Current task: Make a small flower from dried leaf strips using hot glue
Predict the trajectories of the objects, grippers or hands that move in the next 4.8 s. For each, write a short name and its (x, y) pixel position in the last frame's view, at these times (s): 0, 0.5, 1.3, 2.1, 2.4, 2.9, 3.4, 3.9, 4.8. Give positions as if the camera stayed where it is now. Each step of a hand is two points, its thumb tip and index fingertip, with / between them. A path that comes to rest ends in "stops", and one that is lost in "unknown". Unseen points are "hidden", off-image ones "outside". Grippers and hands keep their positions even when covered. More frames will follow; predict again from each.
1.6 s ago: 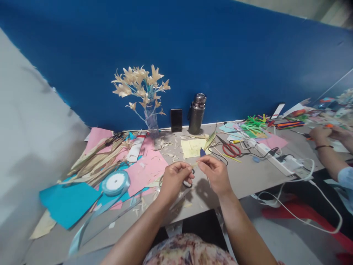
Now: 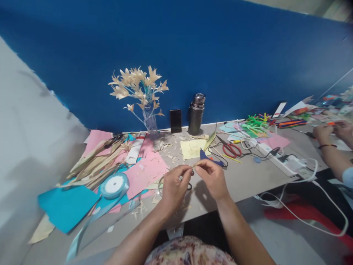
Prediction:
thin dried-leaf flower stem: (194, 166) (195, 167) (192, 169) (195, 168) (196, 168) (197, 167) (183, 169) (167, 175) (158, 177)
left hand: (190, 170)/(192, 172) (194, 174)/(194, 165) (190, 171)/(192, 175) (192, 172)/(195, 176) (194, 172)/(194, 169) (187, 167)/(193, 175) (183, 171)/(186, 181) (164, 175)/(168, 175) (155, 173)/(158, 175)
right hand: (195, 167)/(195, 169) (197, 167)/(198, 170) (195, 169)/(194, 171) (200, 167)/(200, 171) (199, 167)/(199, 172) (200, 165)/(200, 170) (183, 170)/(183, 176) (166, 178)/(167, 185) (161, 179)/(162, 185)

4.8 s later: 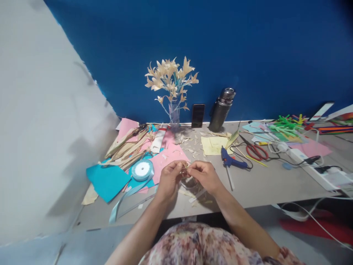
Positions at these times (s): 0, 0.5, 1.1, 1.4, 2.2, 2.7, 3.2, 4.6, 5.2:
thin dried-leaf flower stem: (185, 167) (193, 165) (190, 162) (191, 162) (193, 162) (197, 164) (194, 157) (196, 162) (195, 162)
left hand: (185, 164)/(186, 165) (195, 166)/(193, 171) (190, 163)/(192, 165) (193, 163)/(194, 167) (193, 162)/(192, 167) (197, 165)/(194, 169) (196, 157)/(194, 160) (200, 164)/(198, 167) (197, 163)/(195, 166)
right hand: (188, 170)/(189, 176) (195, 170)/(195, 174) (193, 166)/(193, 171) (193, 166)/(193, 172) (199, 162)/(199, 169) (202, 164)/(198, 160) (194, 159)/(193, 157) (196, 161)/(197, 163) (196, 161)/(195, 161)

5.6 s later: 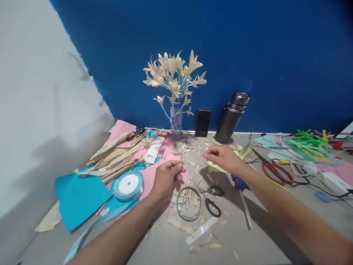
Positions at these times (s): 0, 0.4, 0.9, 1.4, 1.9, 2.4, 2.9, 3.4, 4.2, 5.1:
thin dried-leaf flower stem: (181, 157) (176, 156) (176, 157) (176, 156) (181, 162) (182, 163) (186, 166) (185, 168) (181, 166) (186, 168)
pale dried-leaf petal: hidden hidden hidden (192, 149) (187, 161) (188, 166) (189, 168) (186, 167) (185, 170) (190, 165)
left hand: (185, 165)/(183, 166) (179, 162)/(178, 166) (179, 162)/(178, 167) (178, 161)/(178, 166) (184, 164)/(182, 168) (186, 167)/(181, 170) (188, 171)/(183, 174) (189, 173)/(185, 173) (185, 166)/(180, 168) (190, 170)/(186, 172)
right hand: (204, 155)/(205, 160) (191, 147)/(194, 149) (190, 148)/(196, 152) (192, 148)/(197, 151) (191, 158)/(194, 163) (192, 163)/(195, 168) (194, 165)/(197, 170) (188, 167)/(187, 166) (187, 173)/(189, 174) (190, 166)/(196, 167)

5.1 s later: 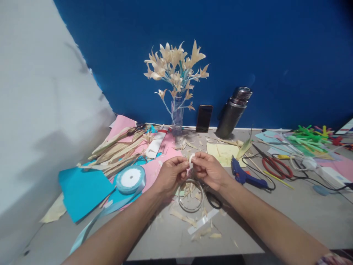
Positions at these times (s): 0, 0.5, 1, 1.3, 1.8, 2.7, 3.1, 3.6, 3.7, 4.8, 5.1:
thin dried-leaf flower stem: (188, 162) (187, 163) (188, 161) (188, 161) (187, 160) (217, 153) (216, 150) (230, 157) (229, 157) stops
pale dried-leaf petal: (191, 158) (190, 159) (192, 158) (190, 160) (188, 161) (218, 157) (214, 153) (227, 158) (227, 159) (223, 166) (225, 165)
blue hot glue gun: (244, 176) (244, 176) (244, 176) (244, 176) (244, 176) (245, 173) (271, 169) (279, 178) (279, 179) (267, 180) (266, 179)
left hand: (192, 163)/(187, 165) (190, 163)/(185, 167) (193, 164)/(189, 165) (191, 162)/(188, 167) (191, 161)/(186, 167) (217, 151)/(210, 152) (218, 148)/(212, 146) (233, 156)/(225, 157) (232, 157)/(226, 157) (229, 160)/(225, 161) (231, 160)/(226, 161)
right hand: (192, 160)/(197, 161) (193, 162)/(193, 150) (197, 158)/(196, 160) (195, 160)/(194, 163) (198, 153)/(199, 156) (254, 181)/(246, 175) (267, 178)/(260, 168) (282, 192)/(255, 181) (282, 192)/(255, 182) (270, 193)/(251, 186) (270, 193)/(252, 187)

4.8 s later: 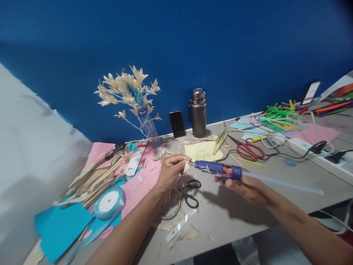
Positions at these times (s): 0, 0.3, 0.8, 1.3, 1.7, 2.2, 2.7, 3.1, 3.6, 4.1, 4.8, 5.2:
thin dried-leaf flower stem: (189, 160) (189, 160) (188, 160) (188, 160) (185, 156) (181, 156) (180, 169) (179, 171) (170, 172) (169, 183) (173, 172) (174, 170)
pale dried-leaf petal: (186, 167) (186, 167) (185, 166) (185, 164) (181, 160) (180, 160) (181, 172) (181, 172) (167, 167) (165, 176) (170, 164) (173, 162)
blue hot glue gun: (220, 170) (220, 170) (218, 169) (222, 170) (224, 156) (211, 168) (220, 170) stops
left hand: (189, 161)/(189, 162) (189, 160)/(189, 162) (189, 160)/(189, 161) (188, 160)/(188, 162) (184, 157)/(184, 157) (181, 157)/(182, 158) (180, 169)/(180, 171) (179, 172)/(180, 177) (171, 173)/(172, 177) (170, 186)/(170, 191) (174, 173)/(174, 180) (175, 170)/(175, 180)
right hand: (223, 182)/(215, 179) (224, 182)/(216, 180) (223, 182)/(216, 182) (225, 182)/(219, 182) (225, 163)/(226, 161) (217, 167)/(215, 165) (186, 170)/(186, 172) (185, 169)/(185, 173) (186, 163)/(188, 166) (175, 182)/(168, 179) (173, 174)/(173, 172) (173, 170)/(176, 168)

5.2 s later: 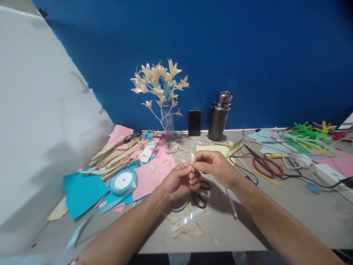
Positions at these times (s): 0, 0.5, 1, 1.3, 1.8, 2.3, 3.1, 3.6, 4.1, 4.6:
thin dried-leaf flower stem: (192, 166) (196, 162) (194, 162) (193, 162) (192, 161) (187, 156) (170, 148) (169, 148) (180, 153) (182, 154)
pale dried-leaf petal: (192, 158) (196, 154) (195, 155) (194, 156) (193, 156) (188, 150) (169, 142) (168, 143) (180, 147) (182, 149)
pale dried-leaf petal: hidden hidden hidden hidden hidden hidden hidden (180, 148) (185, 158) (188, 163)
left hand: (194, 167)/(191, 175) (196, 165)/(196, 165) (196, 164)/(194, 166) (195, 163)/(193, 165) (194, 164)/(192, 166) (187, 158)/(187, 159) (171, 148)/(171, 149) (172, 147)/(171, 151) (183, 153)/(180, 154) (185, 155)/(181, 157)
right hand: (193, 166)/(194, 165) (196, 159)/(198, 162) (193, 160)/(196, 162) (196, 158)/(195, 158) (197, 158)/(195, 158) (205, 148)/(203, 147) (188, 148)/(187, 149) (178, 147)/(181, 149) (186, 160)/(188, 160) (190, 162)/(192, 164)

